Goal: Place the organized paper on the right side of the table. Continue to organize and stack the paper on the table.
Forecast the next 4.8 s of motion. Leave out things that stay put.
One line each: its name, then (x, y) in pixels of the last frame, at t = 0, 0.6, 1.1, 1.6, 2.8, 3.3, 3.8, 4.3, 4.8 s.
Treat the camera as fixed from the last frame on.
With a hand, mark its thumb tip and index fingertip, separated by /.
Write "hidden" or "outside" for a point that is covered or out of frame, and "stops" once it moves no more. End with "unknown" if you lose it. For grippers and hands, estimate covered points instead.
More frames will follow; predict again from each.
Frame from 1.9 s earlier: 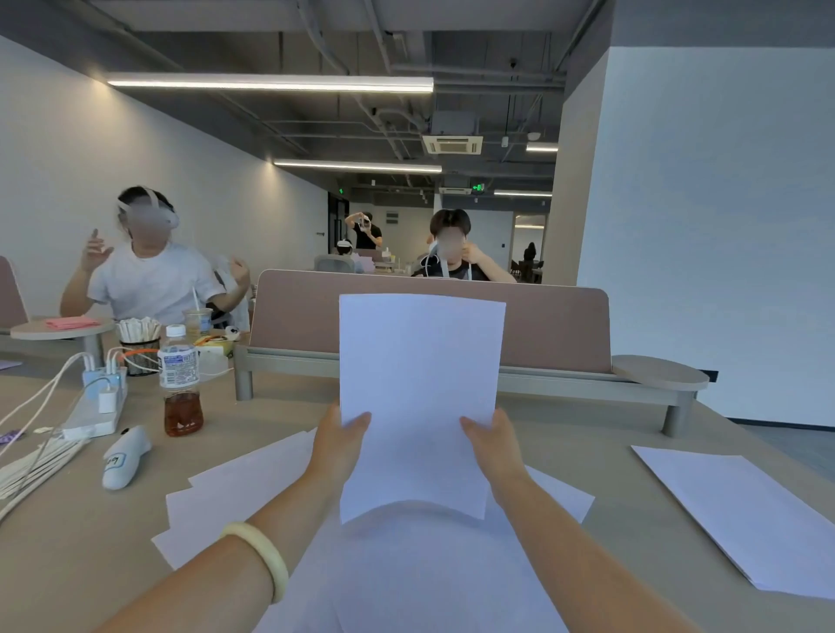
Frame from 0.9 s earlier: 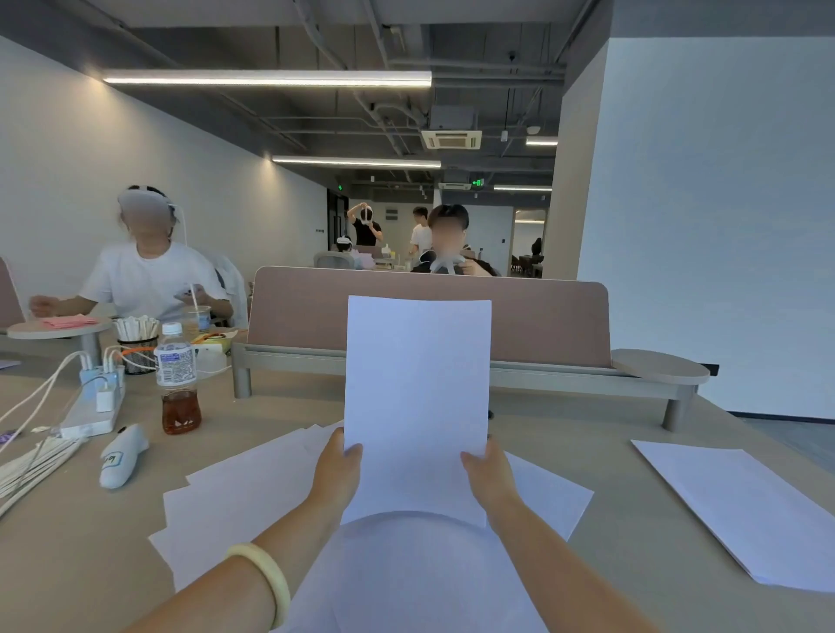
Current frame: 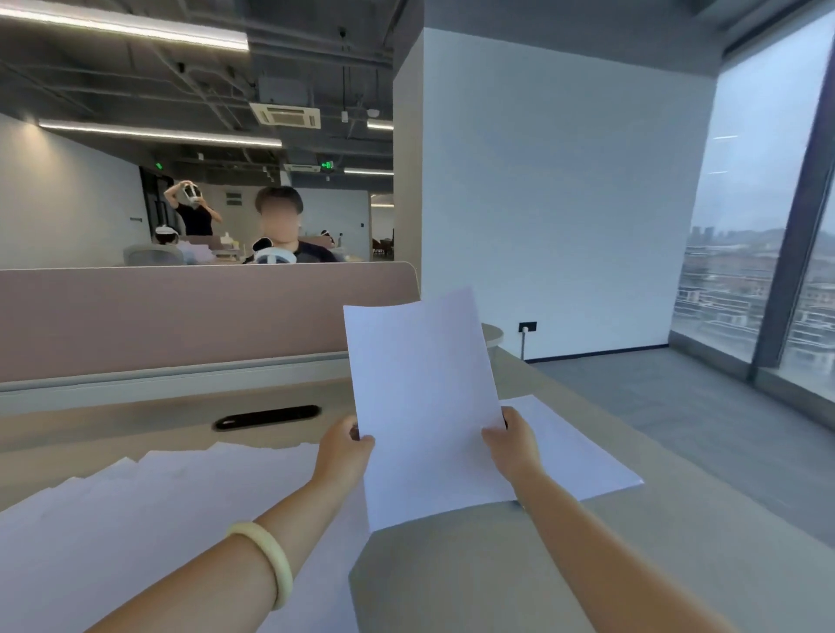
stack of white paper sheets: (428, 411) (547, 446) (538, 449) (538, 453) (522, 443) stops
stack of white paper sheets: hidden hidden hidden hidden hidden hidden (156, 609) (201, 595) (206, 592)
left hand: (364, 443)/(375, 438) (494, 460)/(508, 453) (491, 458)/(490, 449) (485, 455)/(474, 454) (419, 408)/(403, 378) (170, 438)/(148, 405) outside (110, 589)/(71, 541) (108, 586)/(46, 558)
right hand: (495, 433)/(485, 426) (617, 453)/(599, 433) (599, 453)/(586, 434) (601, 448)/(600, 428) (510, 407)/(511, 378) (326, 440)/(332, 407) (275, 527)/(320, 481) (243, 545)/(291, 486) (245, 550)/(303, 489)

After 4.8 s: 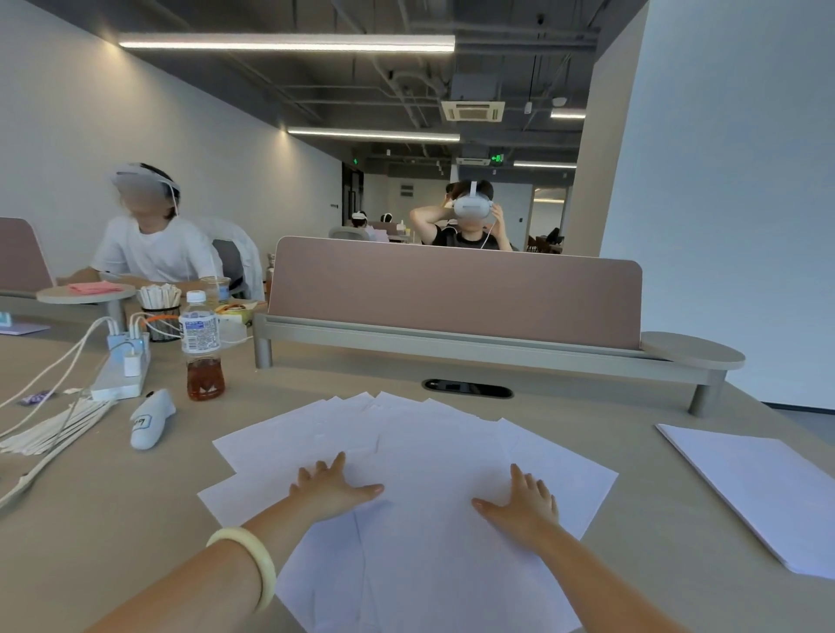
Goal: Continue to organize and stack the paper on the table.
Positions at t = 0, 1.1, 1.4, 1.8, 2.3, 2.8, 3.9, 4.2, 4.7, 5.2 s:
stack of white paper sheets: (437, 516) (440, 507) (447, 502) (445, 477) (455, 383) (448, 393) (446, 389) (446, 389) (443, 385) (447, 380)
left hand: (382, 482)/(338, 448) (380, 465)/(358, 445) (407, 464)/(384, 468) (395, 456)/(394, 433) (393, 371)/(393, 356) (400, 373)/(384, 353) (392, 402)/(384, 393) (387, 400)/(381, 390) (379, 417)/(379, 406) (384, 424)/(384, 415)
right hand: (475, 493)/(517, 459) (494, 493)/(521, 458) (511, 481)/(517, 482) (508, 464)/(522, 465) (514, 384)/(517, 382) (485, 380)/(502, 361) (488, 410)/(498, 397) (492, 407)/(502, 399) (493, 428)/(493, 418) (502, 440)/(497, 423)

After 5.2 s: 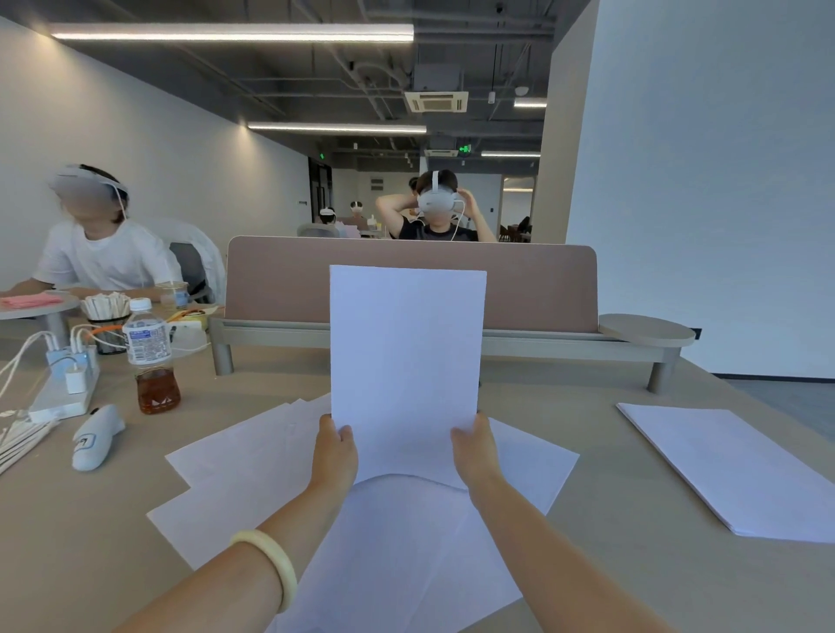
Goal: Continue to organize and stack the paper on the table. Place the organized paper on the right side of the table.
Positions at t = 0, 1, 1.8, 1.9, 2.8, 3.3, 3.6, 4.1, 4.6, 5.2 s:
stack of white paper sheets: (406, 376) (662, 411) (747, 466) (742, 469) (732, 475) (722, 462) stops
left hand: (342, 424)/(343, 416) (597, 434)/(606, 432) (692, 474)/(690, 463) (690, 474)/(688, 460) (700, 465)/(664, 439) (702, 441)/(656, 407) (675, 403)/(631, 366) (472, 380)/(439, 351) (299, 464)/(255, 442) (325, 468)/(293, 474)
right hand: (462, 432)/(458, 415) (773, 456)/(752, 432) outside outside (831, 493)/(829, 463) (814, 466)/(829, 438) (763, 424)/(767, 395) (592, 417)/(595, 391) (465, 468)/(498, 446) (444, 471)/(479, 433)

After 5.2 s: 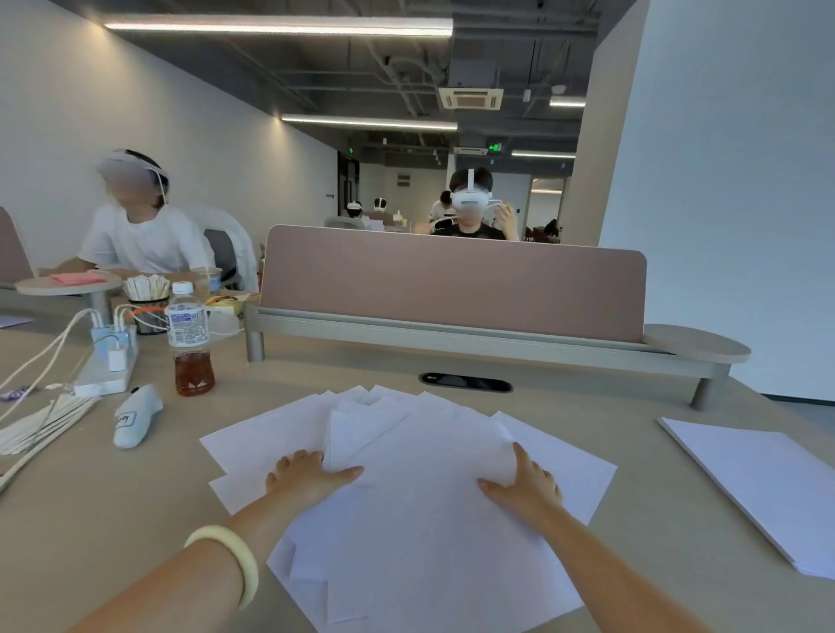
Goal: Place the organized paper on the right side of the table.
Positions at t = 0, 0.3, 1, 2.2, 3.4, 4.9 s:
stack of white paper sheets: (417, 502) (422, 496) (428, 495) (426, 497) (438, 486) (455, 362)
left hand: (359, 464)/(325, 467) (356, 450)/(345, 453) (351, 446)/(332, 436) (373, 481)/(347, 444) (390, 460)/(384, 430) (393, 358)/(393, 346)
right hand: (480, 477)/(517, 440) (507, 458)/(546, 423) (506, 476)/(544, 451) (483, 451)/(479, 476) (479, 485)/(476, 463) (510, 367)/(509, 353)

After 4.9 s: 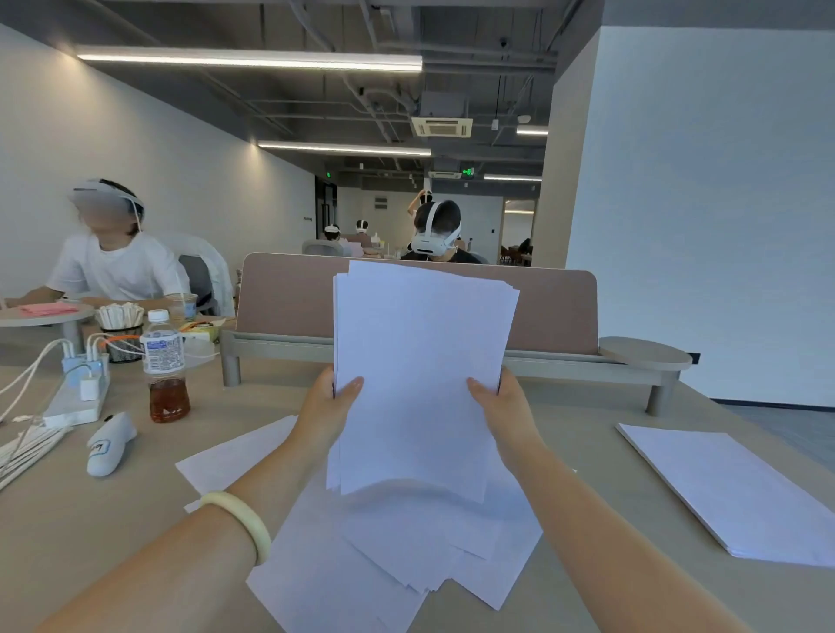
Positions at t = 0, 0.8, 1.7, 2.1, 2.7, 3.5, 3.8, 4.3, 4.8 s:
stack of white paper sheets: (419, 378) (415, 402) (414, 391) (493, 378) (680, 438) (743, 484) (737, 494) (732, 498) (730, 498)
left hand: (362, 377)/(362, 365) (359, 421)/(362, 410) (357, 436)/(362, 426) (431, 420)/(442, 416) (608, 455)/(618, 459) (687, 493)/(683, 481) (687, 497)/(680, 481) (690, 497)/(660, 471) (696, 489)/(662, 466)
right hand: (469, 381)/(469, 368) (464, 422)/(464, 409) (476, 450)/(471, 442) (561, 439)/(553, 423) (792, 492)/(770, 468) outside/(831, 492) outside/(826, 500) (834, 515)/(829, 496) (826, 514)/(814, 487)

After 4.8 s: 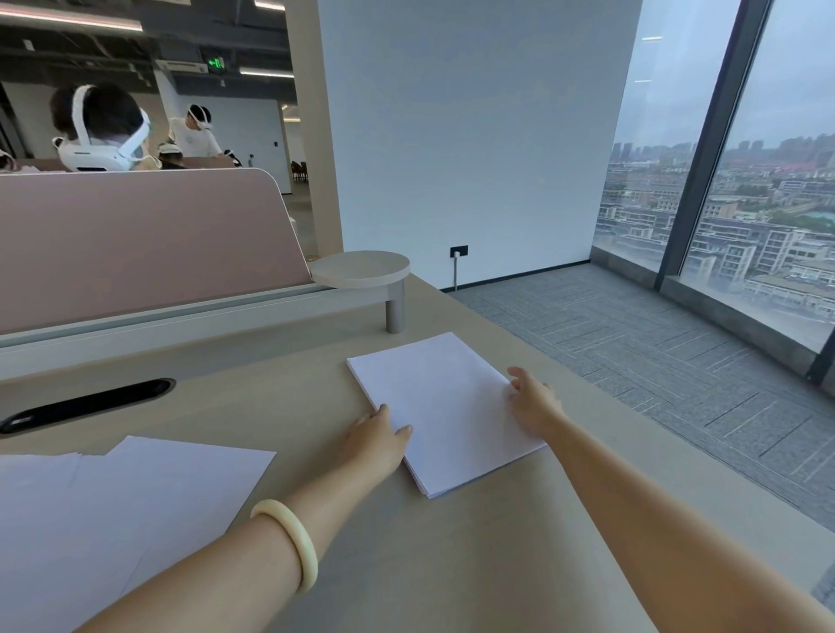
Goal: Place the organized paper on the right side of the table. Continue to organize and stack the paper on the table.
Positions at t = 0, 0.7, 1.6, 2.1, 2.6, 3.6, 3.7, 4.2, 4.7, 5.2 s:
left hand: (407, 420)/(381, 401) (353, 401)/(317, 362) outside outside outside outside outside outside outside outside
right hand: (517, 393)/(510, 368) (463, 369)/(469, 337) (59, 482)/(100, 429) (17, 599)/(143, 497) outside/(106, 488) outside/(88, 501) outside/(82, 474) outside outside outside

